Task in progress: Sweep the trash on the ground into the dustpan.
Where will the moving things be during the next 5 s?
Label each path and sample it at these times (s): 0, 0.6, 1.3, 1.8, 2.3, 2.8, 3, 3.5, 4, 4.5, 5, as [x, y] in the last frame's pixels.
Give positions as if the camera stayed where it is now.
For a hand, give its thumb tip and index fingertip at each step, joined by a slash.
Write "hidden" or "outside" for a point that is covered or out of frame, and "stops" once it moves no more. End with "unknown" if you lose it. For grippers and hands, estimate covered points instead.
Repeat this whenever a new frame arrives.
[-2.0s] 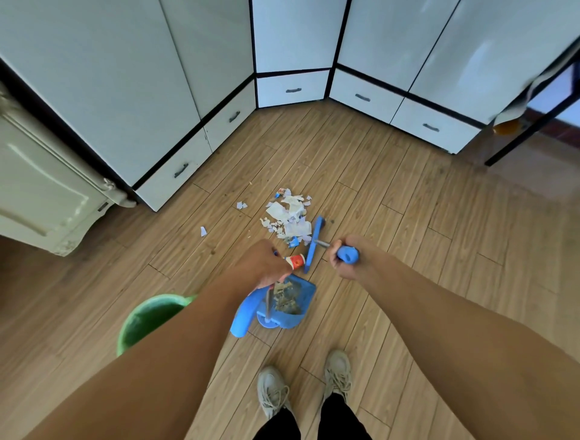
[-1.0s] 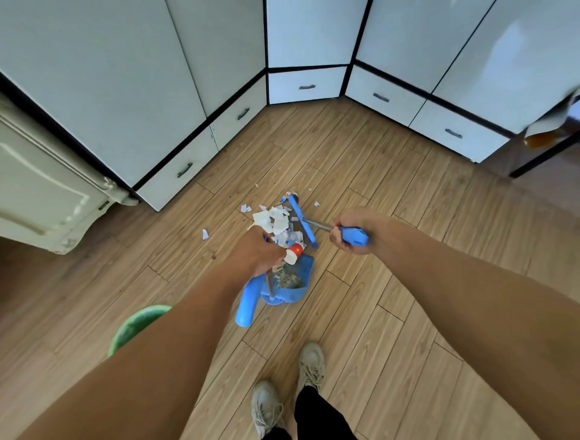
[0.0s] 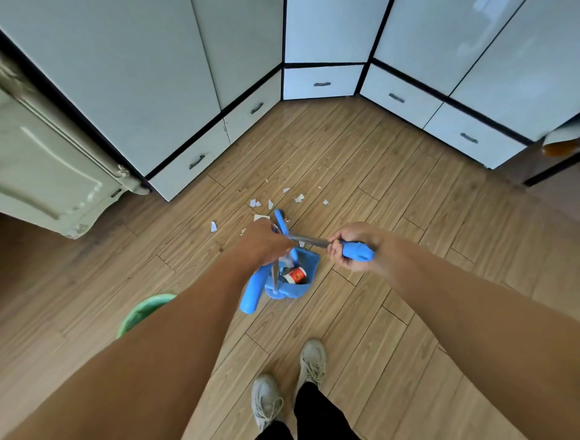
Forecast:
blue broom with metal shaft: [311, 240] [330, 203] [329, 201] [332, 204] [326, 200] [301, 198] [294, 183] [279, 212] [264, 226] [269, 212] [265, 226]
blue long-handled dustpan: [285, 274] [282, 261] [288, 254] [286, 256] [283, 255] [278, 249] [271, 253] [256, 273] [259, 290] [252, 307] [239, 308]
red and white paper cup: [295, 276] [291, 261] [296, 254] [296, 256] [294, 255] [290, 249] [282, 255] [268, 276] [273, 290] [268, 307] [254, 311]
pile of white paper scraps: [265, 220] [276, 213] [276, 213] [276, 213] [276, 213] [269, 207] [266, 209] [263, 224] [265, 236] stops
left hand: [287, 250]/[281, 242] [281, 238]/[278, 234] [286, 239]/[280, 234] [284, 238]/[278, 232] [277, 238]/[271, 232] [268, 239]/[261, 233] [259, 246]/[252, 241] [246, 268]/[239, 262] [244, 284]/[236, 279] [236, 303]/[227, 302] [226, 302]/[216, 296]
right hand: [330, 243]/[330, 241] [339, 208]/[333, 211] [338, 219]/[339, 218] [350, 215]/[348, 221] [341, 208]/[341, 215] [322, 211]/[320, 212] [309, 195]/[307, 200] [305, 222]/[304, 230] [293, 233]/[292, 239] [297, 217]/[295, 223] [302, 221]/[293, 220]

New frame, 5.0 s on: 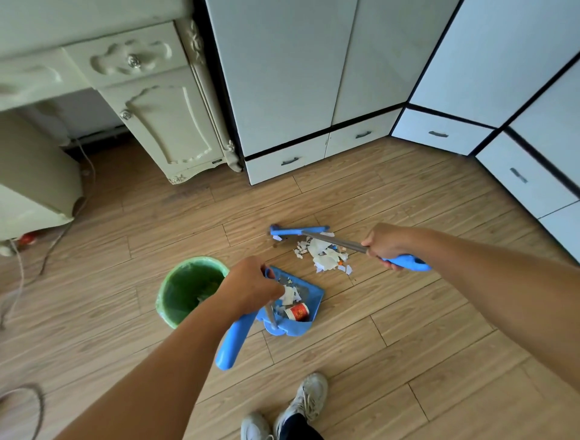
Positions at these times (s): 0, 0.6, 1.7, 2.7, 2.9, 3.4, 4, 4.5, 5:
blue broom with metal shaft: [335, 241] [335, 266] [346, 295] [310, 283] [303, 299] [273, 286] [296, 330] [329, 370] [319, 419]
blue long-handled dustpan: [285, 303] [277, 321] [285, 331] [271, 328] [271, 331] [250, 361] [244, 418] outside outside
red and white paper cup: [297, 312] [289, 327] [296, 337] [283, 332] [283, 334] [265, 367] [260, 424] outside outside
pile of white paper scraps: [324, 254] [323, 264] [302, 279] [278, 295] [279, 311] [259, 334] [254, 378] [264, 417] outside
left hand: [276, 291]/[271, 282] [276, 305]/[273, 297] [283, 309]/[278, 303] [264, 307]/[258, 304] [262, 311]/[256, 306] [239, 348]/[228, 342] [234, 397]/[222, 393] outside outside
right hand: [374, 253]/[364, 249] [379, 277]/[366, 265] [363, 308]/[362, 317] [328, 288]/[327, 298] [321, 297]/[322, 307] [296, 301]/[294, 299] [337, 352]/[327, 332] [380, 397]/[362, 368] outside/[352, 437]

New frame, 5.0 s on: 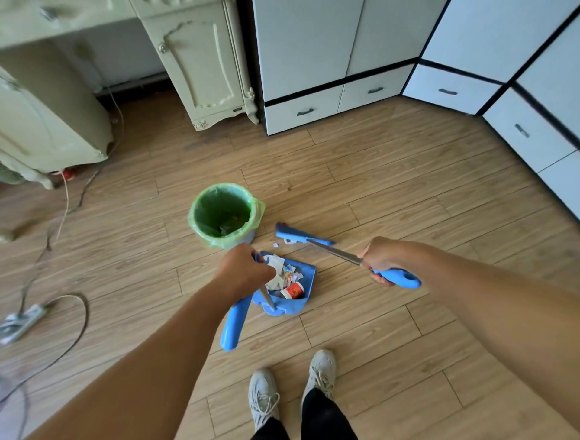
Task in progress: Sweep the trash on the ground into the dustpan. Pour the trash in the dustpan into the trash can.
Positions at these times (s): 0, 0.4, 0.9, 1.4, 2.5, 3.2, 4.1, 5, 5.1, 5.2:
blue broom with metal shaft: [334, 251] [318, 258] [322, 264] [315, 288] [317, 367] [285, 394] [276, 386] [275, 389] [270, 396] [263, 403]
blue long-handled dustpan: [279, 287] [269, 296] [262, 303] [252, 327] [255, 389] [205, 426] [208, 424] [226, 421] [224, 422] [218, 427]
red and white paper cup: [293, 290] [281, 299] [274, 307] [265, 333] [275, 395] [221, 438] [225, 437] [243, 437] [241, 439] outside
pile of white paper scraps: [281, 273] [273, 285] [267, 297] [259, 319] [259, 381] [210, 415] [214, 416] [226, 412] [224, 413] [219, 417]
left hand: [267, 272]/[259, 270] [261, 280]/[253, 277] [259, 286]/[251, 283] [252, 299]/[246, 295] [233, 349]/[234, 357] [197, 373]/[190, 384] [196, 378]/[190, 385] [197, 387]/[194, 391] [197, 392]/[194, 389] [190, 397]/[189, 396]
right hand: [369, 265]/[360, 265] [347, 272]/[343, 271] [354, 277]/[348, 280] [351, 301]/[350, 301] [355, 375]/[354, 382] [325, 413]/[322, 400] [301, 400]/[299, 416] [308, 408]/[302, 406] [301, 412]/[296, 415] [292, 418]/[289, 425]

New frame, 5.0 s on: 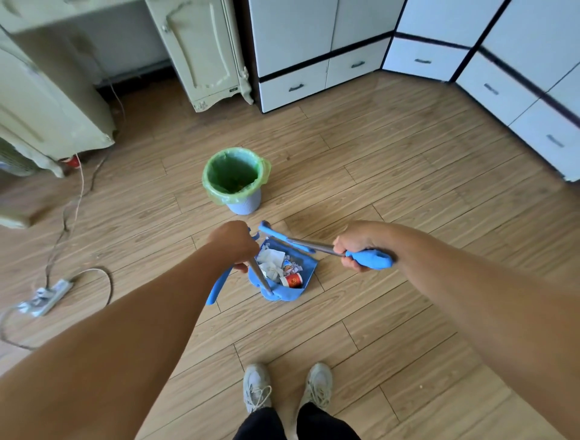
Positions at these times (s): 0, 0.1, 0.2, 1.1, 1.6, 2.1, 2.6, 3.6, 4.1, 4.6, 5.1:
blue broom with metal shaft: [313, 245] [310, 243] [306, 246] [224, 176] [93, 128] [88, 144] [104, 168] [89, 168] [112, 188] [107, 179] [137, 127]
blue long-handled dustpan: [277, 270] [276, 271] [272, 273] [145, 204] [57, 133] [18, 110] [54, 130] [66, 120] [110, 149] [82, 136] [96, 94]
red and white paper cup: [292, 280] [292, 281] [291, 282] [273, 214] [213, 158] hidden hidden hidden hidden hidden hidden
pile of white paper scraps: [276, 264] [277, 264] [276, 265] [278, 182] [241, 135] [204, 125] [213, 139] [214, 128] [231, 157] hidden hidden
left hand: [251, 247]/[250, 249] [252, 250]/[249, 248] [247, 254]/[246, 252] [90, 133]/[78, 140] [27, 114]/[30, 113] [8, 151]/[31, 162] [53, 173]/[67, 186] [74, 183]/[87, 188] [123, 231]/[131, 235] [83, 189]/[92, 194] [61, 89]/[81, 112]
right hand: [341, 249]/[334, 257] [336, 249]/[333, 254] [330, 252]/[329, 257] [252, 199]/[234, 199] [124, 149]/[89, 138] [108, 167]/[100, 158] [117, 185]/[111, 177] [108, 190]/[89, 184] [127, 210]/[116, 203] [123, 199]/[113, 193] [159, 158]/[141, 157]

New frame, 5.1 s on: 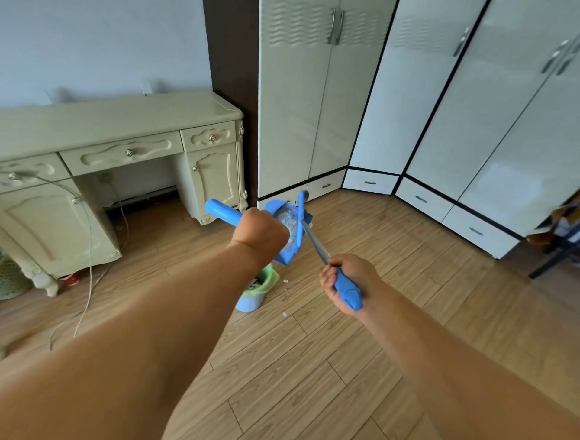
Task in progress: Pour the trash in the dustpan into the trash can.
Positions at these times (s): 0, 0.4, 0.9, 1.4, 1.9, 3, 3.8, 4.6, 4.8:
blue broom with metal shaft: [317, 246] [358, 230] [359, 248] [338, 257] [336, 256] [334, 267] [336, 284] [322, 263] [320, 267]
blue long-handled dustpan: [281, 230] [338, 232] [340, 272] [313, 296] [303, 283] [301, 284] [299, 310] [298, 304] [300, 300]
left hand: [262, 228]/[267, 239] [317, 225]/[322, 226] [323, 253]/[322, 254] [290, 276]/[289, 275] [282, 270]/[280, 272] [282, 277]/[284, 275] [281, 289]/[285, 290] [276, 302]/[280, 296] [280, 302]/[283, 294]
right hand: [324, 262]/[326, 261] [369, 249]/[367, 247] [370, 257]/[372, 256] [351, 269]/[351, 269] [348, 266]/[344, 266] [358, 266]/[350, 271] [360, 292]/[354, 298] [335, 267]/[336, 268] [327, 271]/[329, 271]

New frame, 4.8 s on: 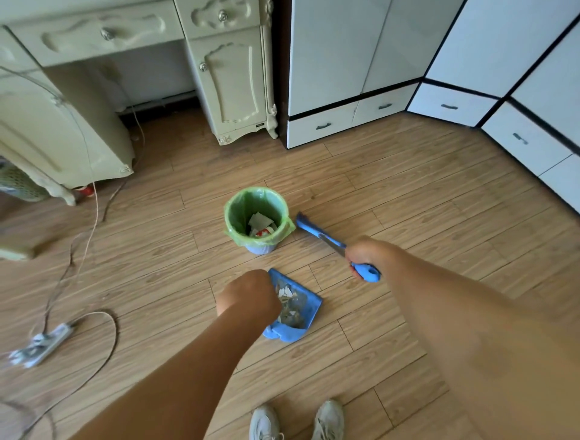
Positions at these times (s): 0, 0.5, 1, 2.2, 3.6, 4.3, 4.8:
blue broom with metal shaft: [337, 248] [337, 319] [323, 333] outside outside [30, 371] [58, 390]
blue long-handled dustpan: [289, 306] [274, 337] [270, 344] [281, 425] [46, 270] [105, 222] [106, 234]
left hand: [257, 303]/[264, 292] [256, 303]/[258, 310] [268, 316]/[261, 316] [302, 434]/[309, 430] [47, 402]/[103, 379] [70, 341]/[98, 320] [46, 344]/[45, 357]
right hand: [348, 254]/[350, 258] [374, 325]/[368, 322] [359, 354]/[352, 358] outside outside [54, 422]/outside [75, 435]/outside

